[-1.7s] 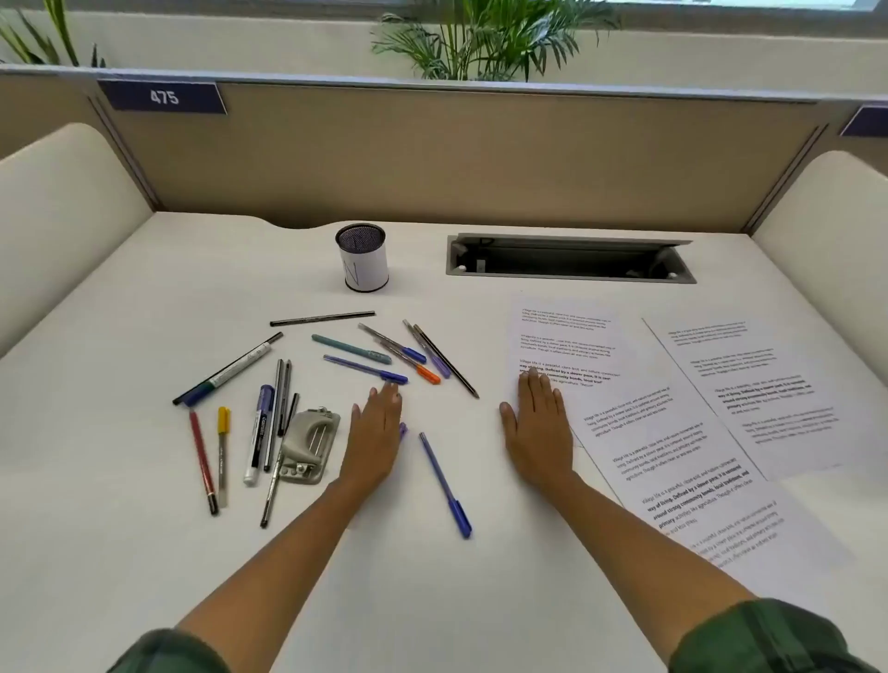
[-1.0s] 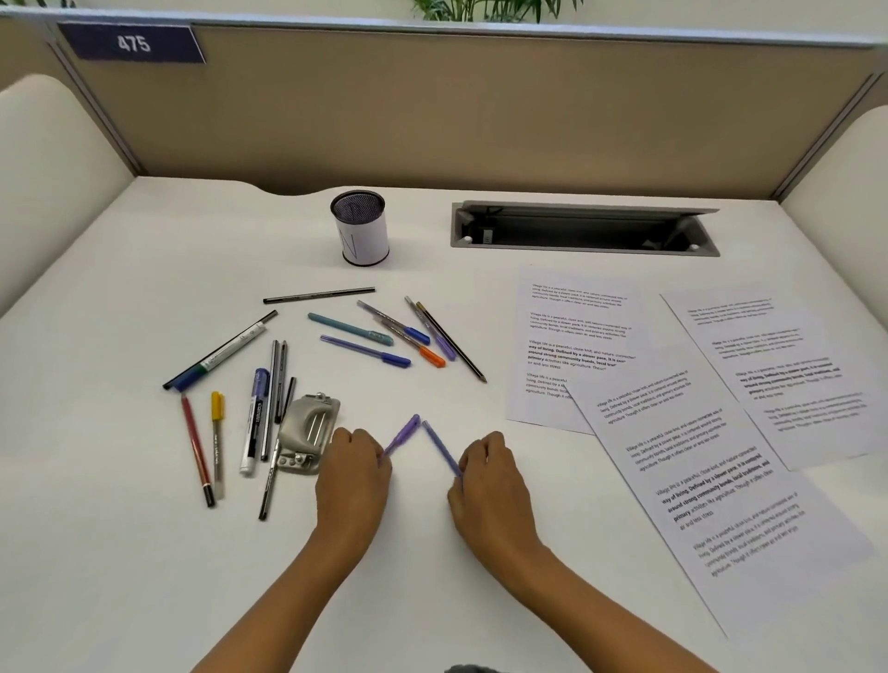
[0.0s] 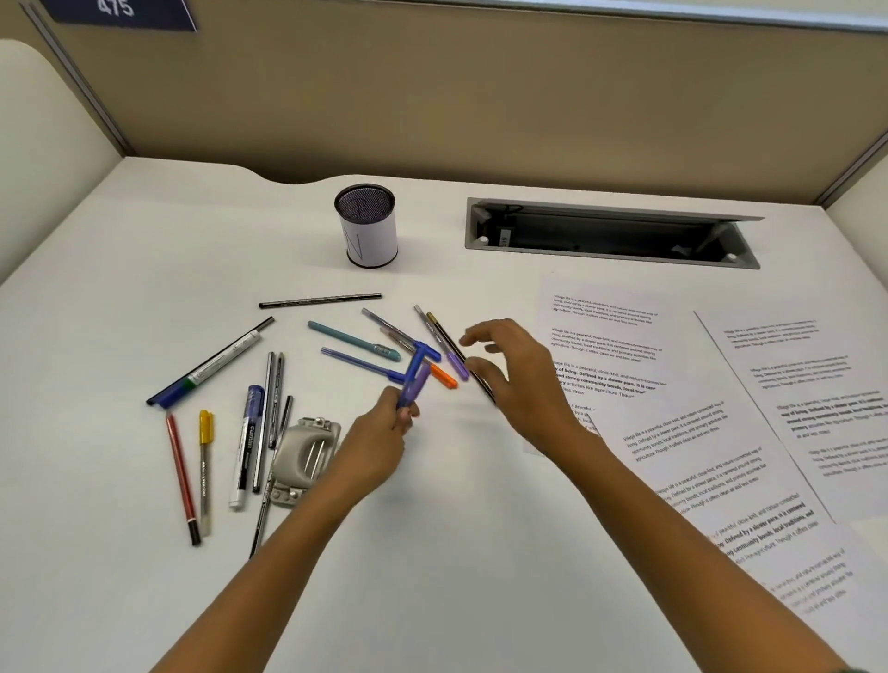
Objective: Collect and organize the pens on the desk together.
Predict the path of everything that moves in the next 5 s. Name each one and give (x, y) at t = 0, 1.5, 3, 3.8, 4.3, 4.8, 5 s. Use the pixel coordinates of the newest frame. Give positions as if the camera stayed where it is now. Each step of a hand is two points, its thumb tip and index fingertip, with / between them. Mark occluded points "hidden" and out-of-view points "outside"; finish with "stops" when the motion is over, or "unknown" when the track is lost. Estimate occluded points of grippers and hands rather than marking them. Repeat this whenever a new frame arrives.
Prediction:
bunch of pens: (413, 377) (407, 319) (441, 367) (456, 358) (468, 341) (464, 357) (465, 366)
left hand: (402, 400)/(412, 405) (393, 332)/(397, 314) (463, 352)/(470, 376) (451, 323)/(483, 366) (474, 366)/(478, 333) (469, 386)/(478, 373) (456, 406)/(453, 401)
right hand: (473, 358)/(467, 340) (483, 383)/(477, 373) (470, 348)/(463, 346) (445, 311)/(439, 320) (442, 327)/(447, 316) (426, 341)/(448, 343) (422, 350)/(448, 353)

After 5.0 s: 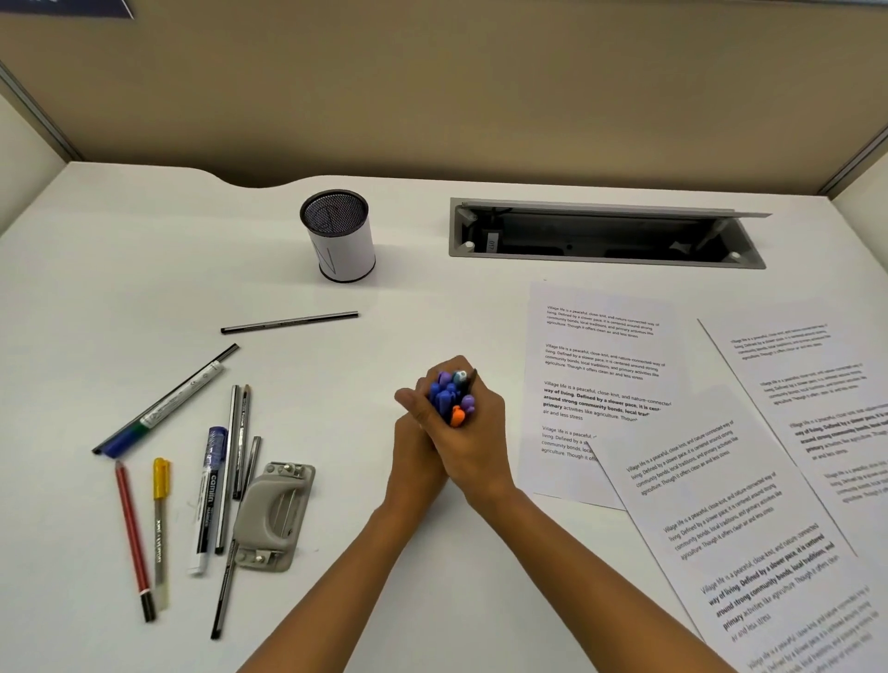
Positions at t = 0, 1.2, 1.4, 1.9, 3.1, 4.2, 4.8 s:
bunch of pens: (451, 397) (366, 464) (298, 447) (201, 454) (129, 448) (137, 454) (124, 390)
left hand: (443, 439)/(440, 434) (200, 486)/(100, 513) (210, 486)/(110, 500) (128, 502)/(115, 488) (35, 413)/(101, 414) (128, 433)/(117, 424) outside/(24, 379)
right hand: (398, 396)/(429, 397) (324, 453)/(332, 485) (257, 444)/(276, 458) (188, 478)/(228, 449) (95, 458)/(91, 457) (145, 440)/(138, 413) (99, 407)/(105, 392)

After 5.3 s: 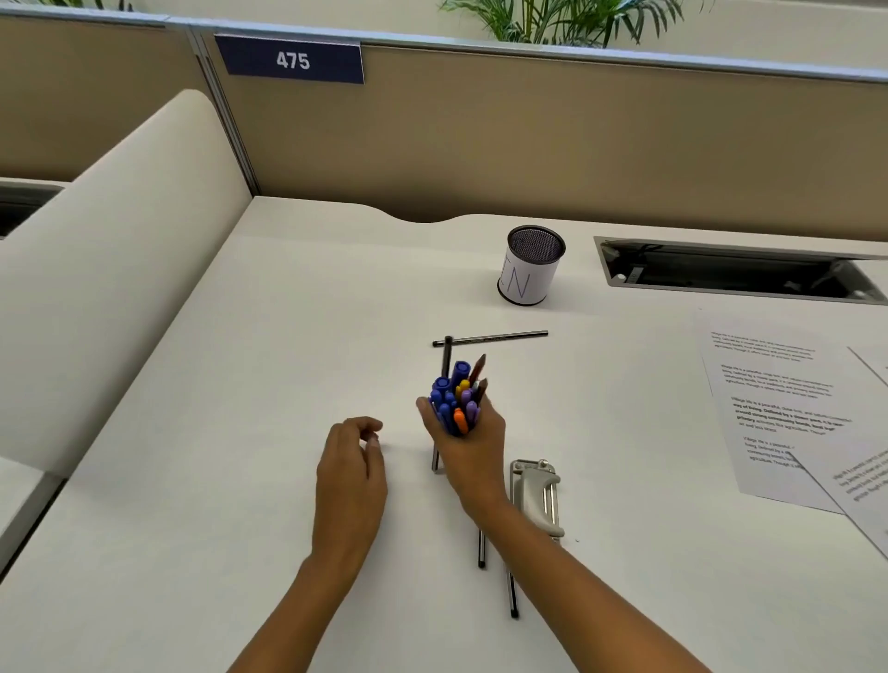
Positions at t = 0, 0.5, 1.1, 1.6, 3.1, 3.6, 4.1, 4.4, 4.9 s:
bunch of pens: (458, 401) (531, 347) (514, 340) (486, 360) (427, 411) (422, 380) (416, 405) stops
bunch of black pencils: (488, 541) (492, 488) (423, 469) (420, 417) (419, 459) hidden hidden hidden hidden
black pencil: (490, 339) (490, 339) (487, 339) (484, 368) hidden hidden hidden hidden hidden
left hand: (369, 438)/(378, 425) (504, 463)/(480, 445) (444, 497)/(448, 492) (418, 430)/(414, 416) (409, 363)/(442, 377) (469, 393)/(428, 352) (461, 409)/(422, 357) (470, 404)/(426, 358) (451, 401)/(417, 361)
right hand: (423, 407)/(445, 409) (504, 354)/(525, 333) (511, 345)/(505, 325) (494, 359)/(473, 353) (402, 418)/(412, 414) (426, 377)/(405, 376) (396, 403)/(386, 404) unknown

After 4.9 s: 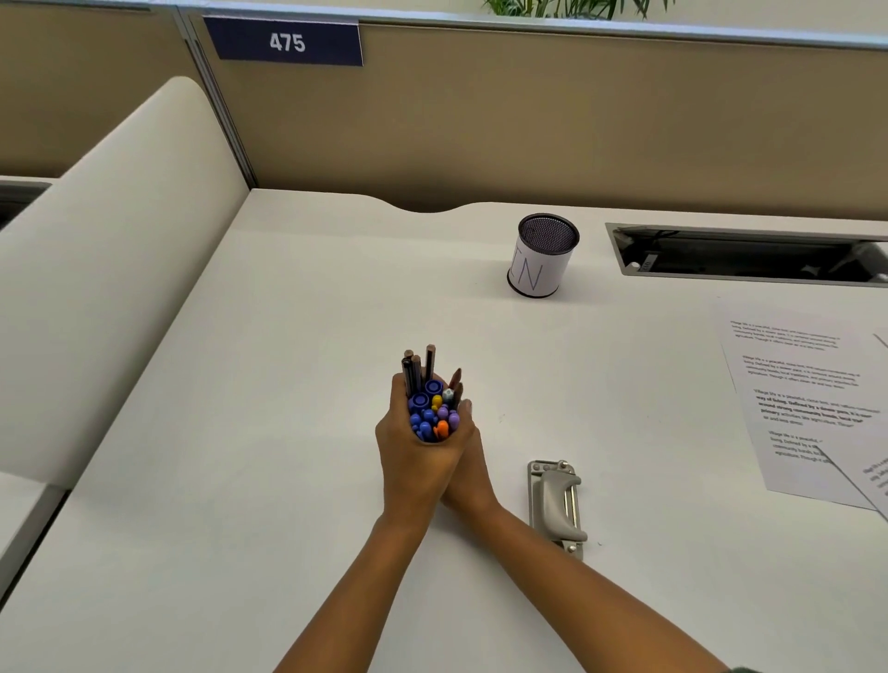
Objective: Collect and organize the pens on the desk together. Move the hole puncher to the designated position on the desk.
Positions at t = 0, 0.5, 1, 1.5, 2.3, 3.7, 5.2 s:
bunch of pens: (433, 408) (336, 378) (290, 448) (286, 455) (288, 461) (290, 461) (273, 466)
grey hole puncher: (556, 506) (556, 506) (556, 506) (556, 506) (556, 506) (556, 506) (588, 489)
left hand: (467, 404)/(432, 363) (358, 371)/(337, 366) (326, 420)/(278, 423) (346, 420)/(282, 424) (346, 450)/(260, 435) (350, 458)/(257, 431) (470, 506)/(442, 452)
right hand: (411, 423)/(404, 414) (402, 445)/(412, 412) (428, 423)/(422, 414) (432, 420)/(423, 415) (433, 421)/(421, 420) (430, 419)/(422, 418) (582, 502)/(644, 473)

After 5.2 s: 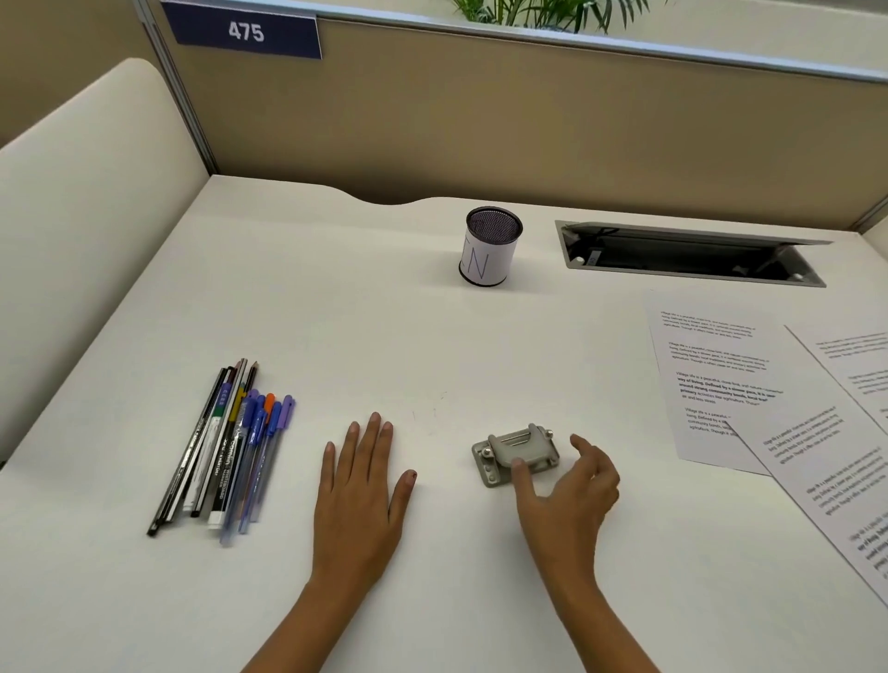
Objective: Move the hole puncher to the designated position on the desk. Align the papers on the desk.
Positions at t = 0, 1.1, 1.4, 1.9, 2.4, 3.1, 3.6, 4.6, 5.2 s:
grey hole puncher: (515, 455) (652, 325) (641, 283) (628, 275) stops
printed paper sheet: (724, 382) (724, 382) (724, 382) (724, 382) (724, 382) (695, 410) (645, 384) (633, 384) (628, 386)
printed paper sheet: (835, 479) (835, 479) (835, 479) (835, 479) (835, 479) (882, 517) (779, 481) (735, 503) (747, 540)
printed paper sheet: (849, 372) (849, 372) (849, 372) (849, 372) (849, 372) (849, 372) (849, 372) (760, 428) (673, 434)
left hand: (405, 471)/(383, 423) (577, 414)/(546, 370) (572, 414)/(545, 372) (569, 411)/(544, 371) (648, 394)/(618, 355) (722, 465)/(706, 423) (727, 460)/(695, 415) (708, 452)/(676, 409) (681, 437)/(661, 403)
right hand: (509, 467)/(567, 441) (621, 326)/(696, 309) (614, 280)/(682, 268) (604, 273)/(663, 259) (704, 327)/(749, 304) (875, 480)/(880, 452) (808, 425)/(818, 397) (839, 443)/(850, 427) (788, 479)/(811, 458)

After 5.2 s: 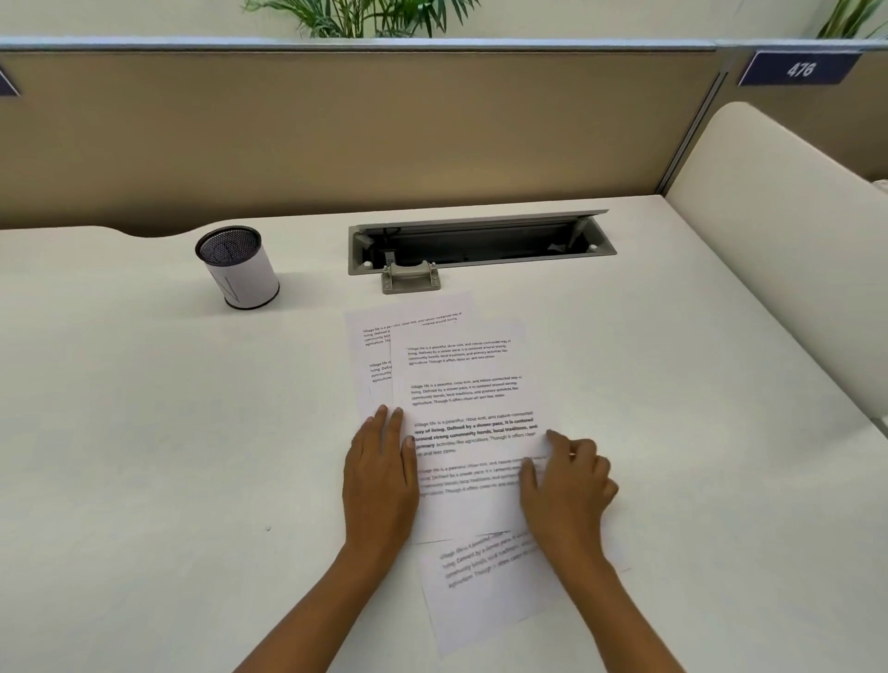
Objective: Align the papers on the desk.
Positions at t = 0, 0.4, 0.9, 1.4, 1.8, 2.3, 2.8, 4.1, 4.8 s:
printed paper sheet: (409, 389) (404, 387) (398, 386) (392, 392) (394, 391) (367, 369) hidden hidden hidden
printed paper sheet: (493, 534) (481, 525) (473, 512) (463, 514) (456, 516) (484, 495) (482, 514) hidden hidden
printed paper sheet: (472, 427) (459, 423) (448, 417) (431, 416) (437, 409) (438, 372) (436, 399) (428, 325) (431, 330)
left hand: (403, 440)/(391, 407) (410, 425)/(367, 416) (404, 429)/(351, 403) (393, 429)/(341, 385) (389, 426)/(340, 389) (368, 376)/(332, 371) (378, 384)/(361, 368) (318, 288)/(313, 286) (310, 324)/(331, 332)
right hand: (526, 463)/(554, 436) (478, 444)/(545, 416) (470, 421)/(515, 396) (421, 417)/(459, 413) (462, 385)/(464, 386) (493, 357)/(488, 339) (486, 371)/(486, 355) (511, 299)/(510, 296) (517, 327)/(509, 336)

